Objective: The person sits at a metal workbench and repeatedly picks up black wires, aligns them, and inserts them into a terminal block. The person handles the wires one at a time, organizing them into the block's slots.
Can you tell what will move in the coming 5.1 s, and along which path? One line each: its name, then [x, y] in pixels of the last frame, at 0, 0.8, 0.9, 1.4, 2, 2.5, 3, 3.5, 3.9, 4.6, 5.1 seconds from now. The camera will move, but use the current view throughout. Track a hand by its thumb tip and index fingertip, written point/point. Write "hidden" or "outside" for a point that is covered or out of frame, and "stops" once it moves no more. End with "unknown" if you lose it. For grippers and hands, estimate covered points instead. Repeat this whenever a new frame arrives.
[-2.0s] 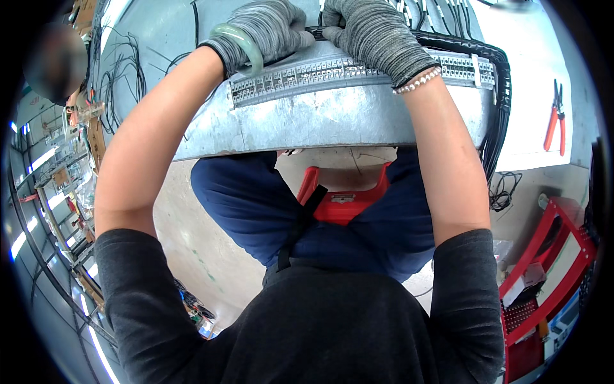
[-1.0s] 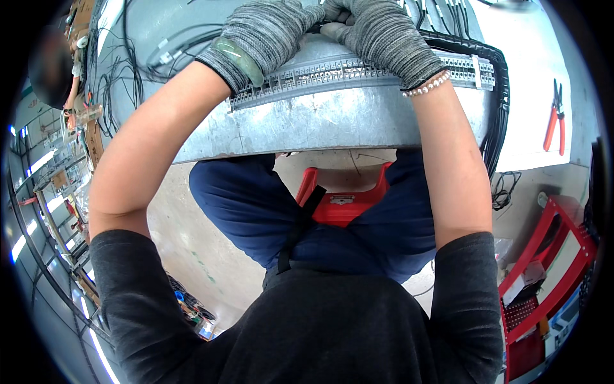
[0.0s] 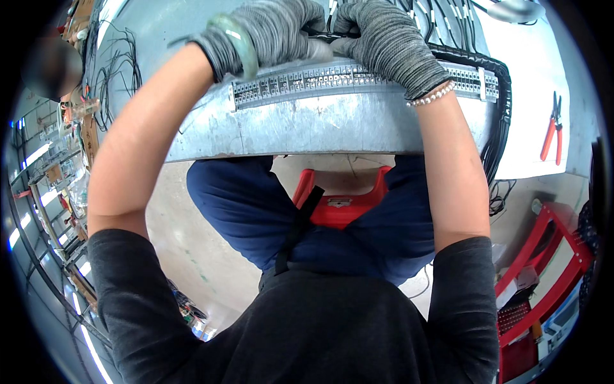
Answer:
black wire harness with white labels: [328, 38] [336, 44] [337, 46] [341, 45] [349, 46] [344, 49] [337, 51] [329, 55] [333, 57] [338, 58] [333, 58]
left hand: [325, 39]/[312, 30] [327, 47]/[318, 35] [326, 49]/[319, 35] [325, 48]/[315, 40] [326, 45]/[316, 40] [324, 51]/[313, 42] [310, 54]/[304, 47] [293, 76]/[304, 50] [299, 68]/[305, 54] [304, 63]/[306, 54] [303, 66]/[303, 50]
right hand: [336, 44]/[343, 32] [313, 5]/[334, 2] [309, 8]/[325, 6] [325, 14]/[331, 18] [362, 43]/[373, 39] [365, 42]/[375, 39] [493, 83]/[498, 68] [461, 99]/[488, 68] [462, 102]/[490, 70] [465, 104]/[492, 71] [469, 97]/[495, 68]

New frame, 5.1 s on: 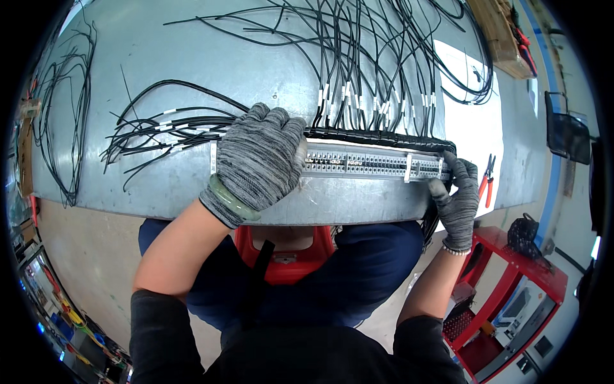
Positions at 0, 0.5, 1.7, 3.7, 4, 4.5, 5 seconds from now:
right hand: [427, 178]/[451, 153] [333, 97]/[335, 89] [322, 102]/[334, 98] [326, 99]/[335, 102] [324, 97]/[331, 93] [341, 124]/[342, 124] [335, 128]/[336, 121]

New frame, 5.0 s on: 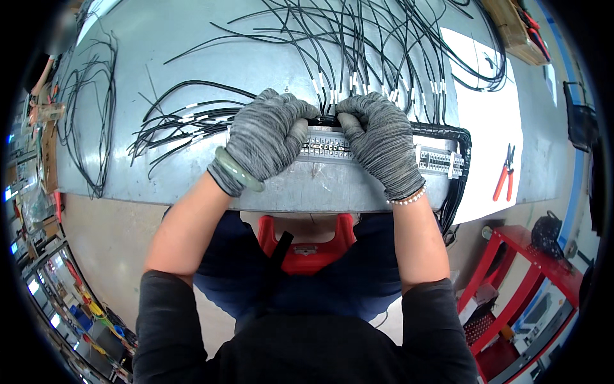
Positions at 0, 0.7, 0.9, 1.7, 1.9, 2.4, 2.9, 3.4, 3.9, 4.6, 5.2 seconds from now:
black wire harness with white labels: [326, 120] [316, 117] [318, 116] [322, 113] [324, 115] [322, 114] [321, 113] [320, 111] [318, 105] [317, 100] [310, 102]
left hand: [301, 121]/[310, 112] [308, 121]/[305, 113] [303, 119]/[304, 111] [305, 113]/[300, 105] [309, 109]/[302, 108] [293, 113]/[286, 109] [298, 114]/[293, 104] [299, 113]/[299, 102] [307, 106]/[304, 96] [288, 111]/[291, 93] [288, 104]/[294, 89]
right hand: [343, 115]/[345, 110] [317, 147]/[322, 126] [326, 158]/[317, 119] [339, 153]/[338, 112] [342, 152]/[340, 113] [341, 155]/[339, 116] [337, 151]/[336, 115] [332, 150]/[334, 112] [324, 145]/[333, 110] [319, 78]/[322, 64] [316, 73]/[317, 70]

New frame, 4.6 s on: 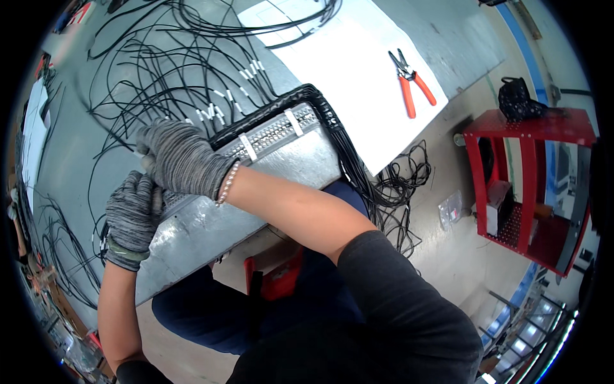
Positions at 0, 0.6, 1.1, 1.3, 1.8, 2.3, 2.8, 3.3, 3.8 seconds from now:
black wire harness with white labels: [165, 173] [164, 177] [162, 175] [161, 175] [162, 174] [163, 174] [165, 174] [166, 173] [158, 185]
left hand: [157, 194]/[150, 180] [153, 189]/[150, 176] [151, 186]/[149, 171] [152, 185]/[149, 170] [154, 182]/[154, 171] [157, 184]/[154, 172] [161, 184]/[159, 169] [164, 183]/[163, 174] [114, 148]/[114, 141]
right hand: [147, 163]/[146, 150] [147, 159]/[154, 150] [147, 151]/[159, 146] [149, 149]/[160, 147] [150, 148]/[156, 144] [174, 173]/[185, 156] [171, 174]/[180, 156] [176, 168]/[179, 157] [173, 180]/[171, 167]

